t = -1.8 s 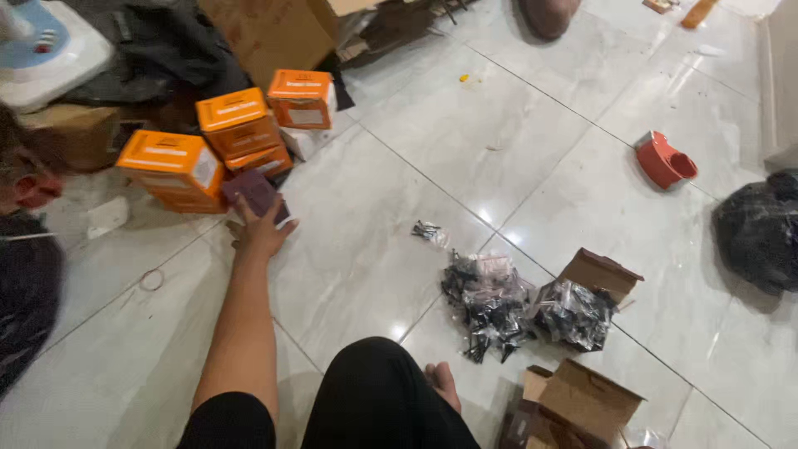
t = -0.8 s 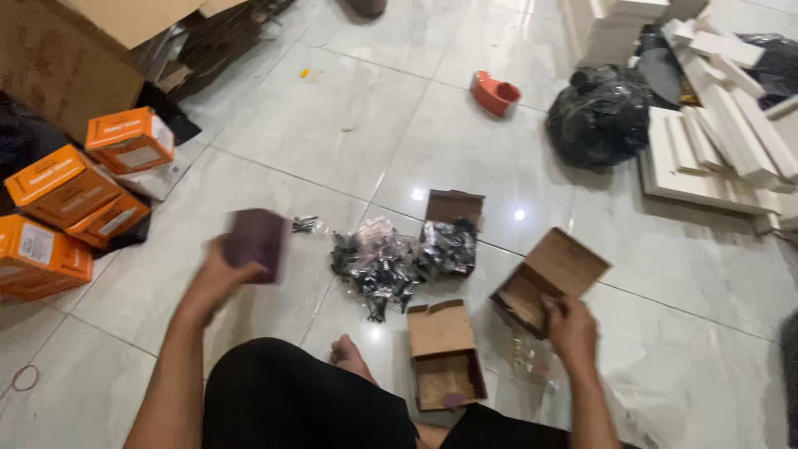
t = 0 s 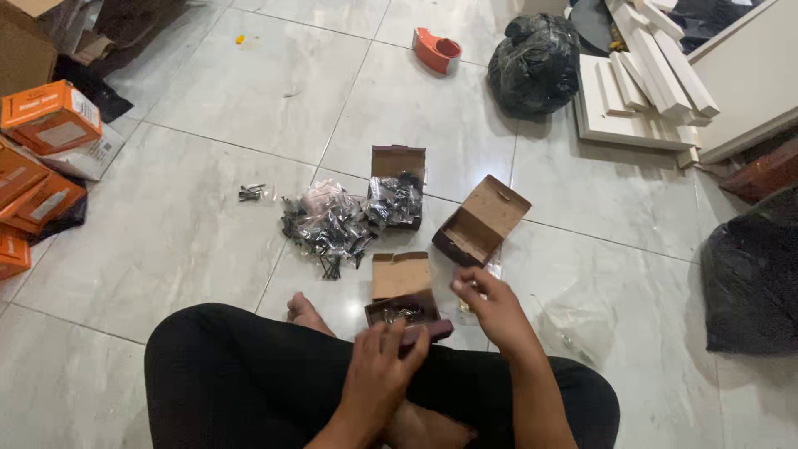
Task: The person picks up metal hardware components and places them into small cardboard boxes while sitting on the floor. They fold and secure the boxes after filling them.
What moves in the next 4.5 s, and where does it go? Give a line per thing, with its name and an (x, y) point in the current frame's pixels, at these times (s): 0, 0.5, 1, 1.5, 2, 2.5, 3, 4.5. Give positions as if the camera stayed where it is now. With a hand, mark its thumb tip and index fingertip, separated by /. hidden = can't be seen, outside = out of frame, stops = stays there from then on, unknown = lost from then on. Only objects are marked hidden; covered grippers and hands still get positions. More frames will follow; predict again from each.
small clear plastic bag: (465, 282) (464, 264) (471, 269) (476, 263) (470, 269) (473, 270) (475, 271) (452, 263)
left hand: (409, 349)/(424, 330) (422, 381)/(424, 372) (419, 365)/(401, 339) (415, 383)/(413, 336) (405, 315)/(404, 321) (408, 324)/(403, 313) (418, 328)/(406, 284) (377, 279)/(375, 269)
right hand: (455, 284)/(455, 284) (469, 270)/(463, 272) (486, 266)/(481, 269) (492, 266)/(487, 273) (483, 269)/(481, 269) (486, 267)/(483, 269) (485, 268)/(483, 269) (473, 259)/(468, 256)

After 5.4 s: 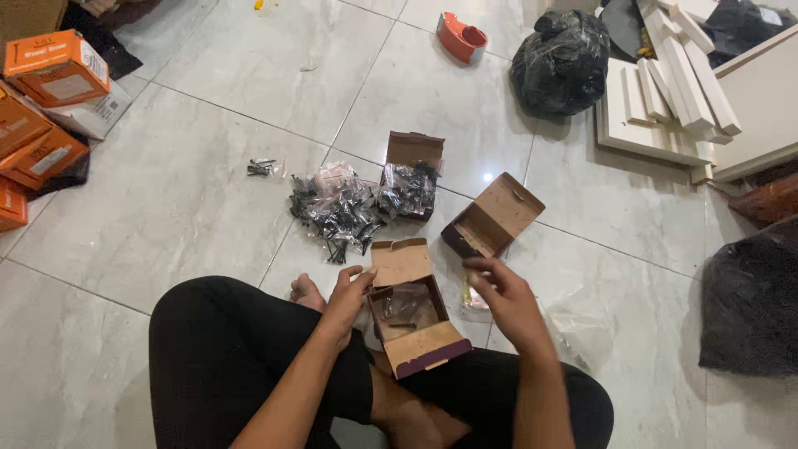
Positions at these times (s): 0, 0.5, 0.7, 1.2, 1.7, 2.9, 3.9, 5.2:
purple cardboard box: (413, 324) (408, 306) (406, 304) (357, 248) (67, 246) (54, 229) stops
open dark box with brown lid: (401, 263) (401, 263) (401, 263) (401, 263) (401, 263) (401, 263) (398, 299) (408, 299)
bunch of bagged screws: hidden hidden hidden hidden hidden (330, 225) (402, 288) (401, 312)
left hand: (376, 268)/(361, 268) (396, 290)/(404, 285) (370, 259)/(391, 279) (318, 241)/(317, 233) (37, 245)/(61, 262) (342, 249)/(331, 251) (389, 276)/(389, 266) (371, 244)/(361, 216)
right hand: (470, 284)/(465, 261) (418, 300)/(422, 268) (418, 297)/(434, 263) (459, 274)/(456, 263) (454, 274)/(454, 265) (324, 229)/(326, 194) (410, 298)/(397, 275) (438, 280)/(440, 270)

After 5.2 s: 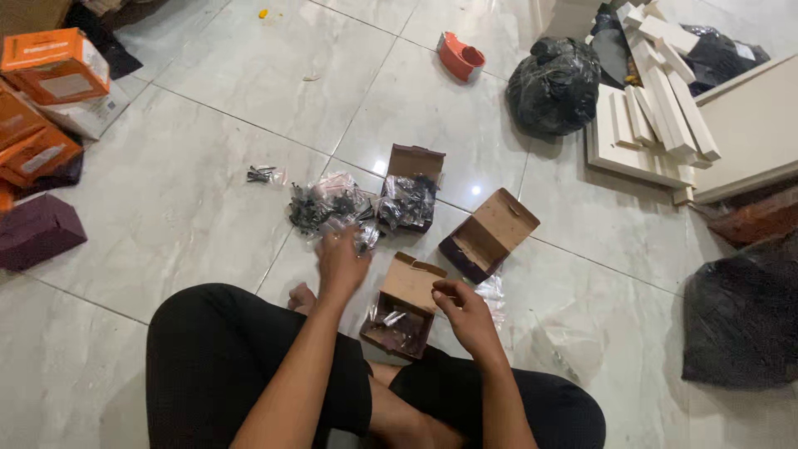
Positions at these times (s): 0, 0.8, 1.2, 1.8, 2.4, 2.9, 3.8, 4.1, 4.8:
bunch of bagged screws: hidden (337, 225) (388, 298) (399, 315) (395, 320) (394, 324) (400, 327) hidden hidden
left hand: (370, 256)/(361, 228) (344, 231)/(341, 228) (396, 274)/(396, 271) (408, 285)/(410, 290) (394, 279)/(401, 285) (397, 284)/(382, 274) (358, 263)/(360, 242) (363, 258)/(362, 259) (352, 262)/(352, 244)
right hand: (435, 293)/(437, 284) (436, 291)/(435, 286) (407, 290)/(407, 278) (410, 303)/(411, 293) (421, 300)/(423, 293) (408, 316)/(408, 310) (428, 299)/(434, 303) (430, 294)/(433, 296) (441, 290)/(445, 293)

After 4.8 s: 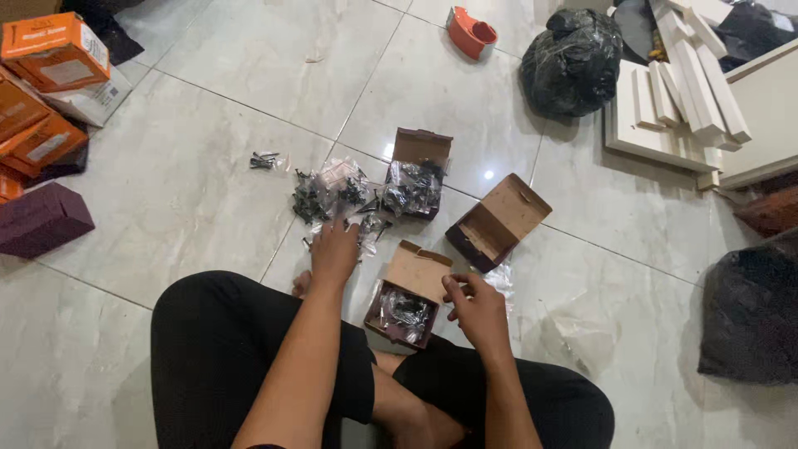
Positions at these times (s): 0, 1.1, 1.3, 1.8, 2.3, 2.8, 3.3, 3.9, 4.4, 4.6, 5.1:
open dark box with brown lid: (407, 299) (409, 300) (410, 300) (408, 299) (408, 301) (410, 305) (407, 300) (421, 303) stops
small bag of black screws: hidden (337, 242) (339, 243) (400, 312) hidden hidden hidden hidden hidden hidden hidden
small bag of black screws: hidden hidden hidden hidden (345, 256) (397, 299) (398, 308) hidden hidden hidden hidden
small bag of black screws: hidden hidden hidden hidden hidden hidden (374, 231) (373, 238) (368, 261) (370, 261) hidden
left hand: (355, 249)/(355, 231) (327, 251)/(316, 241) (346, 247)/(336, 238) (357, 251)/(355, 244) (346, 259)/(341, 239) (395, 292)/(397, 281) (380, 253)/(379, 229) (368, 255)/(367, 241) (383, 288)/(385, 264) (392, 298)/(373, 258) (381, 256)/(379, 249)
right hand: (443, 279)/(449, 282) (449, 281)/(450, 280) (441, 283)/(443, 279) (416, 298)/(415, 291) (447, 285)/(451, 287) (409, 300)/(411, 281) (408, 324)/(400, 311) (409, 323)/(419, 311) (422, 301)/(422, 292) (408, 325)/(398, 314) (423, 286)/(419, 280)

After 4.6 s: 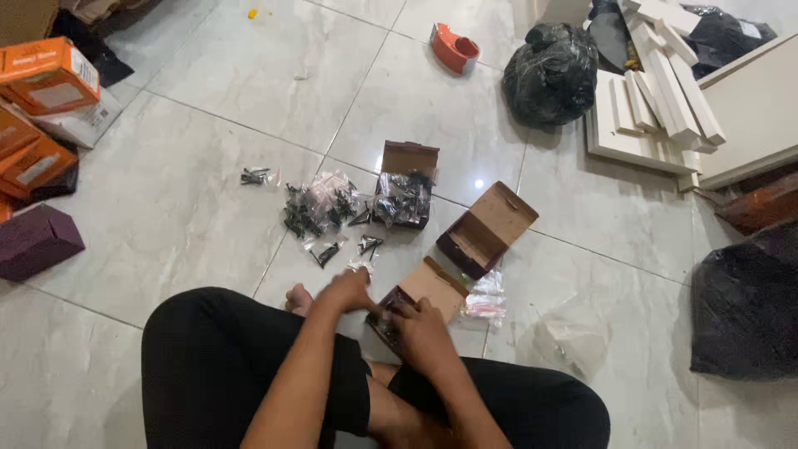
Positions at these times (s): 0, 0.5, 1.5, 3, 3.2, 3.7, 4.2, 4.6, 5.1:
open dark box with brown lid: (414, 308) (412, 310) (412, 311) (394, 301) stops
small bag of black screws: (324, 253) (324, 253) (342, 256) hidden hidden hidden hidden hidden hidden
small bag of black screws: hidden hidden hidden (358, 261) (387, 309) (386, 315) hidden hidden hidden
small bag of black screws: hidden hidden hidden hidden hidden hidden (306, 204) (402, 273) (386, 310)
left hand: (384, 306)/(364, 267) (372, 264)/(371, 258) (350, 263)/(343, 256) (360, 268)/(363, 263) (382, 310)/(384, 306) (368, 288)/(372, 286) (324, 216)/(328, 218) (390, 263)/(391, 264) (319, 237)/(306, 209)
right hand: (400, 332)/(391, 321) (414, 292)/(410, 287) (406, 290)/(412, 292) (409, 288)/(414, 258) (400, 316)/(397, 305) (398, 334)/(411, 333) (410, 305)/(411, 309) (403, 293)/(409, 266) (396, 330)/(396, 301)

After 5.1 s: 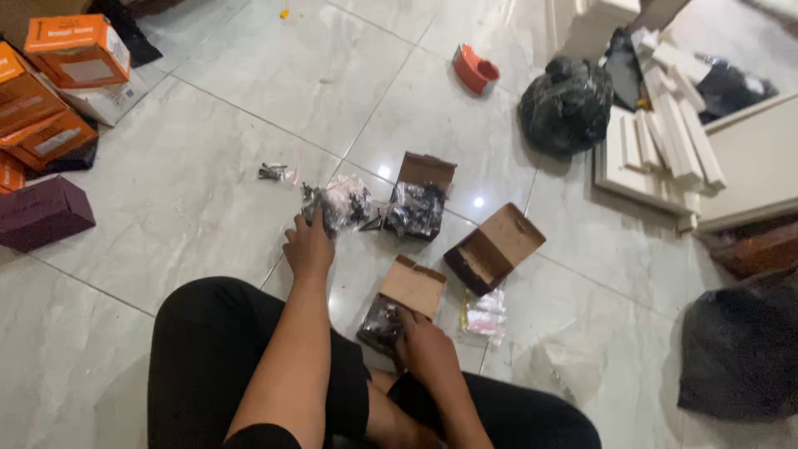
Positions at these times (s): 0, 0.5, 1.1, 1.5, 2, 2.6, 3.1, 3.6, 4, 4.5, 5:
bunch of bagged screws: hidden hidden (325, 224) (331, 219) (335, 216) (376, 264) (379, 275) (381, 273) (402, 292) (409, 282) (416, 280)
small bag of black screws: hidden hidden hidden hidden hidden hidden hidden hidden hidden (451, 277) (470, 269)
left hand: (329, 241)/(319, 212) (345, 242)/(341, 239) (375, 276)/(376, 277) (335, 239)/(332, 209) (346, 247)/(341, 223) (382, 252)/(376, 253) (391, 258)/(392, 256) (391, 251)/(395, 261) (414, 266)/(419, 285) (426, 262)/(427, 263) (423, 259)/(420, 259)
right hand: (399, 339)/(400, 310) (425, 308)/(429, 289) (407, 325)/(410, 323) (398, 335)/(396, 320) (408, 317)/(407, 307) (405, 265)/(405, 255) (418, 281)/(421, 261) (436, 293)/(436, 279) (429, 287)/(429, 278) (471, 264)/(472, 253) (489, 264)/(491, 261)

